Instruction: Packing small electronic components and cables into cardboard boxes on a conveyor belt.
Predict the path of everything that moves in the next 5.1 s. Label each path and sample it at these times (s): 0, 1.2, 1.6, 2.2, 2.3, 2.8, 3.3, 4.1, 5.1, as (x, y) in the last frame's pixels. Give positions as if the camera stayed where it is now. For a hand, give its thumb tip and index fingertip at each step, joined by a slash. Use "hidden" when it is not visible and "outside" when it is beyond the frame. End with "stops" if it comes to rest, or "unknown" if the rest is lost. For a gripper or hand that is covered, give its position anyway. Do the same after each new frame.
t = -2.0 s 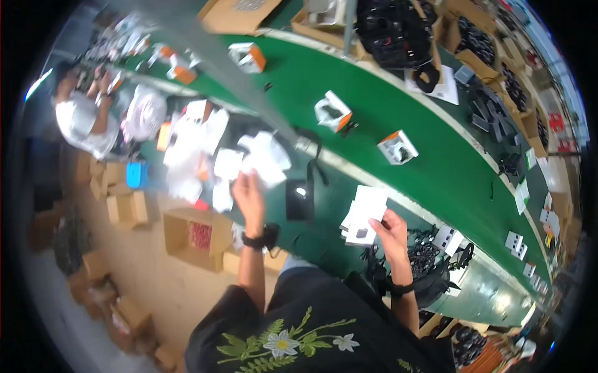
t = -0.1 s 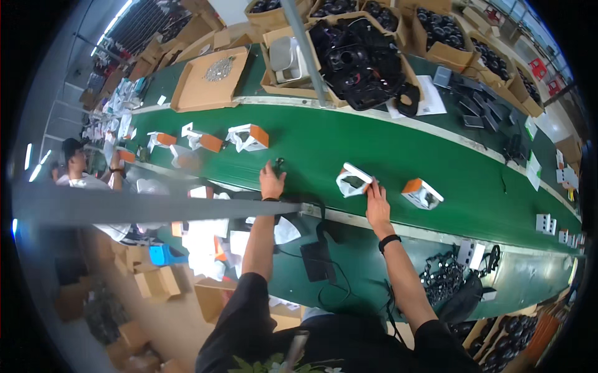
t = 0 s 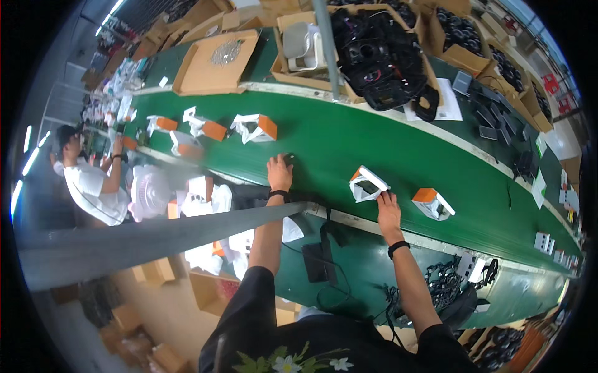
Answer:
white and orange product box: (433, 204) (476, 215) (490, 218) (506, 228) (506, 227) (506, 227) (504, 224) (535, 237) (535, 237)
white and orange product box: (368, 185) (368, 185) (368, 185) (368, 185) (368, 185) (368, 185) (368, 185) (414, 195) (440, 204)
left hand: (293, 165)/(284, 151) (434, 214)/(441, 190) (442, 207)/(445, 196) (448, 223)/(460, 216) (449, 220)/(459, 214) (446, 221)/(459, 215) (446, 223)/(464, 216) (410, 199)/(414, 195) (423, 206)/(423, 196)
right hand: (384, 205)/(381, 191) (444, 211)/(446, 204) (453, 216)/(460, 212) (452, 227)/(462, 220) (454, 226)/(462, 219) (454, 228)/(461, 221) (458, 219)/(467, 209) (415, 229)/(416, 223) (430, 207)/(431, 200)

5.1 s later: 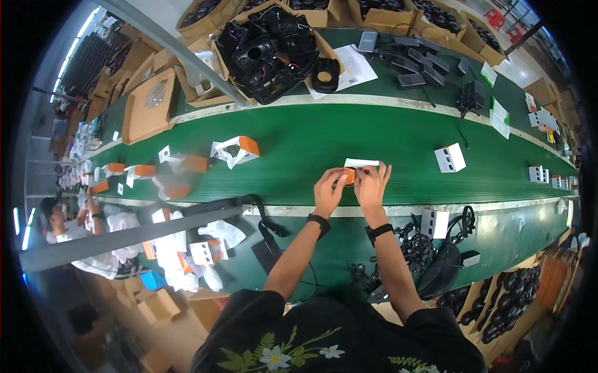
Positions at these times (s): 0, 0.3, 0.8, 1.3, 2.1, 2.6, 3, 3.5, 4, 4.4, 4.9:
white and orange product box: (360, 172) (367, 176) (373, 176) (373, 175) (477, 167) stops
white and orange product box: (236, 151) (236, 151) (236, 151) (236, 151) (236, 151) (281, 180) (302, 217) (313, 204) (323, 207) (338, 215) (347, 206)
small coiled black cable: hidden hidden hidden hidden hidden (400, 229) (368, 232) hidden hidden hidden hidden
left hand: (351, 179)/(347, 169) (361, 169)/(356, 150) (365, 185)/(372, 175) (367, 183)/(373, 172) (277, 180)/(251, 167) (303, 178)/(291, 158) (317, 199)/(312, 184) (327, 200)/(321, 183) (330, 197)/(325, 183) (338, 211)/(350, 197) (347, 210)/(352, 194)
right hand: (362, 177)/(361, 170) (373, 186)/(378, 178) (380, 187)/(381, 181) (381, 186)/(377, 172) (425, 184)/(433, 175) (397, 231)/(406, 228) (373, 231)/(376, 228) (327, 198)/(323, 190) (339, 214)/(344, 200) (353, 216)/(354, 207) (356, 207)/(354, 198)

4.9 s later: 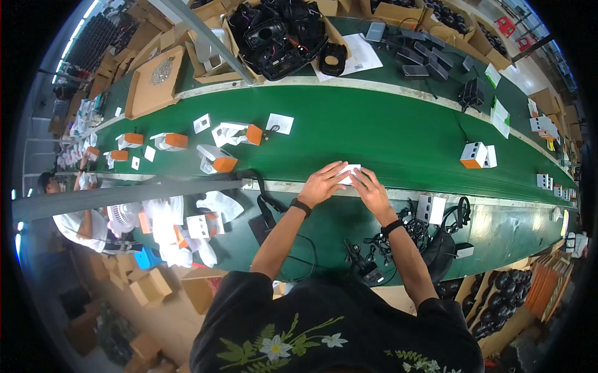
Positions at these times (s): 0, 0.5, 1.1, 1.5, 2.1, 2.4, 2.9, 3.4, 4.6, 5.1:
white and orange product box: (349, 174) (352, 173) (430, 158) stops
small coiled black cable: (271, 131) (271, 131) (282, 125) (338, 155) (390, 164) stops
white instruction card: (279, 123) (279, 123) (279, 123) (279, 123) (310, 128) (296, 100) hidden hidden hidden hidden
white instruction card: (202, 123) (202, 123) (202, 123) (202, 123) (202, 123) (202, 123) (229, 122) (248, 120) hidden hidden
white instruction card: hidden (224, 130) (224, 130) (224, 130) (224, 130) (224, 130) (224, 130) (224, 130) (168, 211) hidden
white instruction card: (149, 154) (149, 154) (149, 154) (149, 154) (149, 154) (149, 154) (149, 154) (149, 154) (149, 154) (162, 159)
left hand: (347, 187)/(352, 172) (347, 191)/(355, 171) (293, 133)/(293, 127) (347, 163)/(344, 149) (309, 128)/(314, 115) (310, 106)/(303, 95) (234, 134)/(231, 113) (255, 127)/(264, 112) (176, 207)/(173, 207) (188, 154)/(185, 159)
right hand: (356, 186)/(354, 176) (358, 192)/(357, 174) (402, 164)/(419, 150) (366, 174)/(366, 168) (367, 191)/(394, 182) (365, 196)/(397, 187) (361, 200)/(394, 191) (363, 197)/(395, 189) (372, 187)/(401, 177) (394, 237)/(402, 221)

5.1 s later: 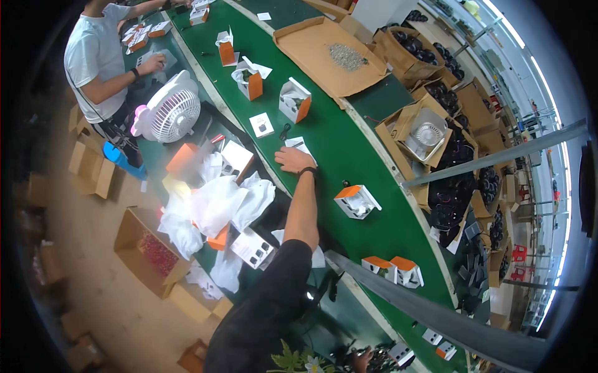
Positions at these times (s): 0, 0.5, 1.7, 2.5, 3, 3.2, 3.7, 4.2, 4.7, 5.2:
white and orange product box: (377, 268) (377, 268) (377, 268) (377, 268) (377, 268) (377, 268) (377, 268) (377, 268) (400, 304) (417, 321)
small coiled black cable: hidden hidden hidden hidden hidden hidden hidden hidden (381, 345) (405, 323)
white instruction card: (262, 125) (262, 125) (267, 140) (272, 171) (198, 303) hidden hidden hidden hidden hidden
left hand: (296, 153)/(288, 153) (302, 160)/(295, 157) (276, 142)/(268, 144) (301, 160)/(288, 153) (206, 293)/(195, 297) (205, 291)/(195, 295) (300, 346)/(299, 339) (389, 316)/(411, 298) (391, 306)/(409, 292) (399, 307)/(403, 298)
right hand: (359, 352)/(371, 346) (363, 336)/(377, 331) (363, 347)/(372, 342) (361, 345)/(367, 340) (386, 346)/(391, 339) (391, 367)/(397, 358) outside (378, 367)/(382, 362) (377, 351)/(380, 348) (400, 330)/(405, 327)

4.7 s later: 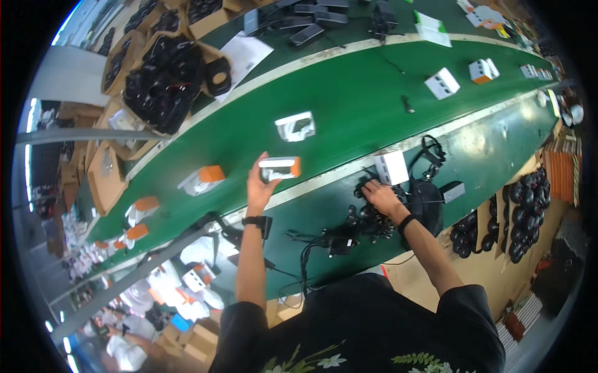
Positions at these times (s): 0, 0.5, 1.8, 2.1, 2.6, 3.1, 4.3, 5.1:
white and orange product box: (279, 169) (293, 164) (310, 145) (314, 153) (325, 148) (348, 140) (478, 86) (478, 86)
white and orange product box: (295, 127) (295, 127) (295, 127) (295, 127) (295, 127) (295, 127) (348, 119) (358, 120)
small coiled black cable: (364, 187) (299, 175) hidden hidden hidden hidden hidden hidden
left hand: (282, 179)/(266, 153) (290, 166)/(276, 160) (310, 161)/(304, 151) (314, 157)/(308, 146) (322, 163)/(326, 145) (329, 154)/(330, 130) (340, 114)/(340, 100) (357, 122)/(354, 107)
right hand: (370, 196)/(367, 191) (308, 184)/(306, 176) (322, 156)/(321, 146) (326, 169)/(326, 154) (337, 163)/(334, 153) (345, 156)/(340, 138) (397, 126)/(395, 118) (376, 121)/(379, 109)

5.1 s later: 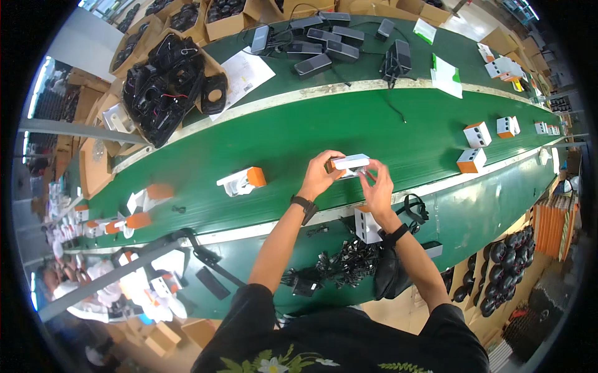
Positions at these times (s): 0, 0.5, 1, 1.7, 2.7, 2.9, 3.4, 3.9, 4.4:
white and orange product box: (349, 166) (356, 161) (365, 159) (368, 156) (376, 159) (380, 159) (397, 152) stops
white and orange product box: (242, 181) (242, 181) (242, 181) (242, 181) (242, 181) (242, 181) (296, 166) (287, 200) (290, 197)
small coiled black cable: hidden hidden hidden hidden hidden hidden (341, 222) (315, 229) hidden
left hand: (347, 170)/(346, 153) (352, 177)/(363, 163) (361, 177)/(372, 160) (355, 163)/(353, 155) (358, 172)/(364, 163) (353, 191)/(358, 177) (296, 163)/(290, 153) (291, 195)/(280, 178) (294, 199)/(289, 182)
right hand: (366, 172)/(372, 160) (373, 171)/(378, 158) (379, 172)/(374, 157) (376, 170)/(367, 153) (379, 175)/(370, 157) (393, 169)/(379, 152) (353, 220)/(353, 208) (330, 230)/(329, 222) (299, 198)/(296, 188)

